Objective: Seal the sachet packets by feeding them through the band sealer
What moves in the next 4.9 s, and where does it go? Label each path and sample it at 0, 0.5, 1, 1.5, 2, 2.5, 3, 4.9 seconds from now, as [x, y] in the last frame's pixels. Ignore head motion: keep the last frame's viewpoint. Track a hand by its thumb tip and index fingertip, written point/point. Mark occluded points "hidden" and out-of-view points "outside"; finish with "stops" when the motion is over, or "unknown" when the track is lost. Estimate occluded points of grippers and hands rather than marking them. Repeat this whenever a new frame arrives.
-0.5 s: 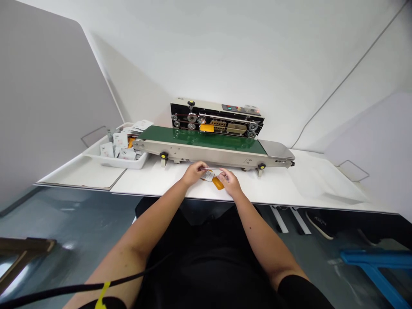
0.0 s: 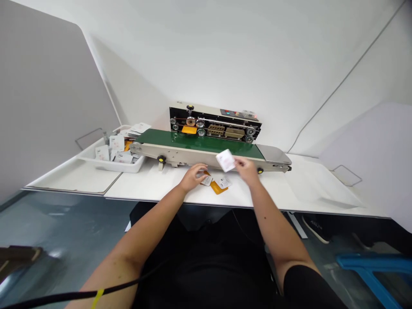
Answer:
white sachet packet: [226, 160] [248, 138] [145, 125] stops
white sachet packet: [207, 180] [203, 177] [206, 179] [207, 167] [229, 171] [252, 136] [180, 128] [180, 128]
orange sachet packet: hidden hidden hidden [208, 177] [208, 177] [209, 177] [209, 176] [253, 138]
left hand: [206, 176]/[207, 171] [206, 177]/[208, 175] [205, 185]/[212, 176] [201, 167]/[201, 168] [209, 177]/[211, 169] [210, 181]/[212, 174] [207, 180]/[212, 176] [208, 179]/[209, 170]
right hand: [235, 163]/[234, 159] [254, 139]/[255, 140] [217, 181]/[215, 176] [219, 180]/[217, 175] [224, 175]/[222, 167] [255, 138]/[257, 138] [214, 176]/[213, 171] [257, 139]/[259, 140]

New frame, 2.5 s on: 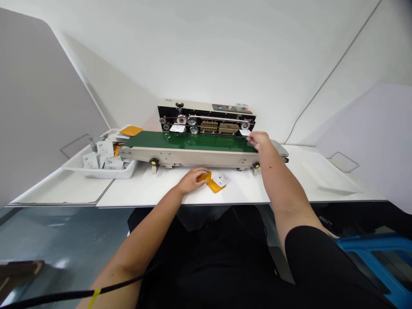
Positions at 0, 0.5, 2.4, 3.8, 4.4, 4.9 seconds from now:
white sachet packet: [245, 132] [138, 128] stops
orange sachet packet: [205, 177] [205, 176] [247, 134] [151, 136] stops
white sachet packet: [221, 179] [221, 179] [221, 179] [233, 178] [235, 175] [259, 141]
left hand: [206, 182]/[209, 174] [204, 180]/[208, 175] [204, 179]/[205, 170] [209, 185]/[212, 180] stops
right hand: [250, 133]/[252, 132] [211, 176]/[210, 170] [252, 133]/[255, 134] [235, 173]/[233, 172] [236, 173]/[237, 172] [260, 137]/[263, 135]

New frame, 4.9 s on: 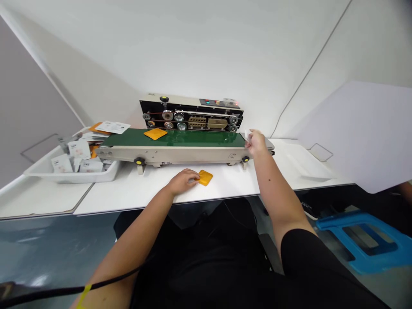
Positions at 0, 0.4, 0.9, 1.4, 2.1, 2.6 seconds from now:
white sachet packet: [247, 136] [240, 133] [224, 126] stops
orange sachet packet: [205, 178] [204, 178] [201, 178] [216, 175] [218, 169] [240, 137]
left hand: [198, 182]/[201, 180] [197, 182]/[200, 180] [193, 174]/[196, 174] stops

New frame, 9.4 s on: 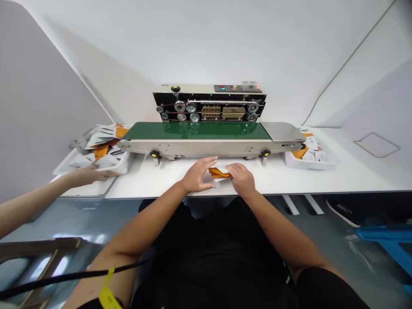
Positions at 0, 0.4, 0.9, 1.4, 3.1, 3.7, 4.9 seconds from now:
white sachet packet: hidden hidden [221, 171] [220, 172] hidden [229, 117] [229, 117]
white sachet packet: hidden hidden hidden hidden hidden [215, 178] [200, 178]
left hand: [216, 189]/[218, 162] [217, 179]/[223, 170] [217, 179]/[221, 172] [214, 173]/[217, 172] [210, 172]/[212, 170] [213, 177]/[216, 167] [210, 174]/[209, 172]
right hand: [232, 174]/[223, 171] [221, 180]/[218, 169] [227, 174]/[222, 175] [230, 172]/[225, 171] unknown

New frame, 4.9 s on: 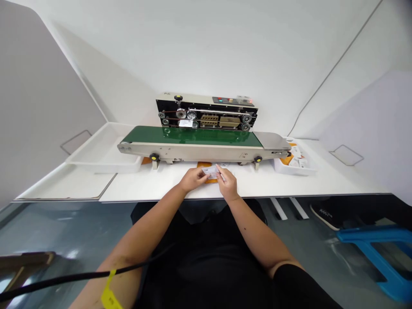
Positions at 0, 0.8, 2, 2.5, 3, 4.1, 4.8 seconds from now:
white sachet packet: [211, 172] [255, 127] [207, 125] [207, 125] [207, 125] [207, 125] hidden
left hand: [208, 176]/[208, 175] [203, 174]/[205, 171] [207, 179]/[211, 171] [207, 177]/[210, 173] [202, 170]/[202, 167] [204, 170]/[204, 167] [204, 173]/[201, 169]
right hand: [218, 174]/[214, 166] [264, 127]/[265, 126] [209, 179]/[206, 168] [214, 176]/[210, 168] [212, 177]/[209, 167] [214, 178]/[212, 167] [216, 175]/[215, 173]

